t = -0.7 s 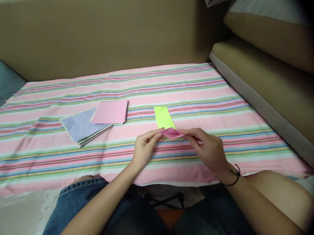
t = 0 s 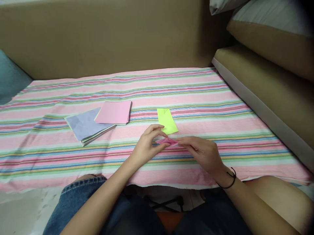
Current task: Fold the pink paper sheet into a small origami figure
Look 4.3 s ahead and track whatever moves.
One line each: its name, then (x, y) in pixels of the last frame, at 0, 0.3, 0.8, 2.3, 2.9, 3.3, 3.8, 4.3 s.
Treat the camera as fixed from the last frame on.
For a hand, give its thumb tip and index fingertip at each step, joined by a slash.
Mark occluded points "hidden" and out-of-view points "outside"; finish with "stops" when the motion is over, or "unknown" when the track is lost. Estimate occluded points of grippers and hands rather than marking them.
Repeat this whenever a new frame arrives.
folded pink origami paper: (168, 141) (167, 146) (161, 150) (158, 147) (157, 150) (157, 152) (160, 151) (172, 119)
left hand: (169, 143)/(169, 139) (166, 143)/(166, 144) (164, 143)/(166, 145) (160, 146)/(160, 136) (162, 150)/(165, 140) (165, 150)/(165, 141) (164, 145)/(166, 145) (145, 121)/(149, 124)
right hand: (184, 144)/(177, 144) (181, 145)/(175, 144) (174, 145)/(169, 148) (174, 145)/(171, 147) (173, 146)/(171, 148) (172, 147)/(170, 148) (171, 147)/(168, 148) (186, 125)/(185, 124)

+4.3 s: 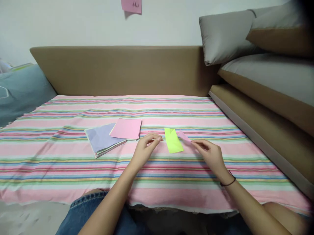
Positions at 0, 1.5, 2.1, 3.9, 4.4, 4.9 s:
folded pink origami paper: (184, 137) (162, 107) (158, 108) (161, 107) stops
left hand: (160, 138)/(163, 140) (164, 152)/(167, 153) (164, 152)/(167, 153) (158, 152)/(159, 149) (157, 150)/(158, 147) (162, 150)/(163, 148)
right hand: (193, 144)/(192, 143) (164, 111)/(165, 109) (160, 111)/(161, 109) unknown

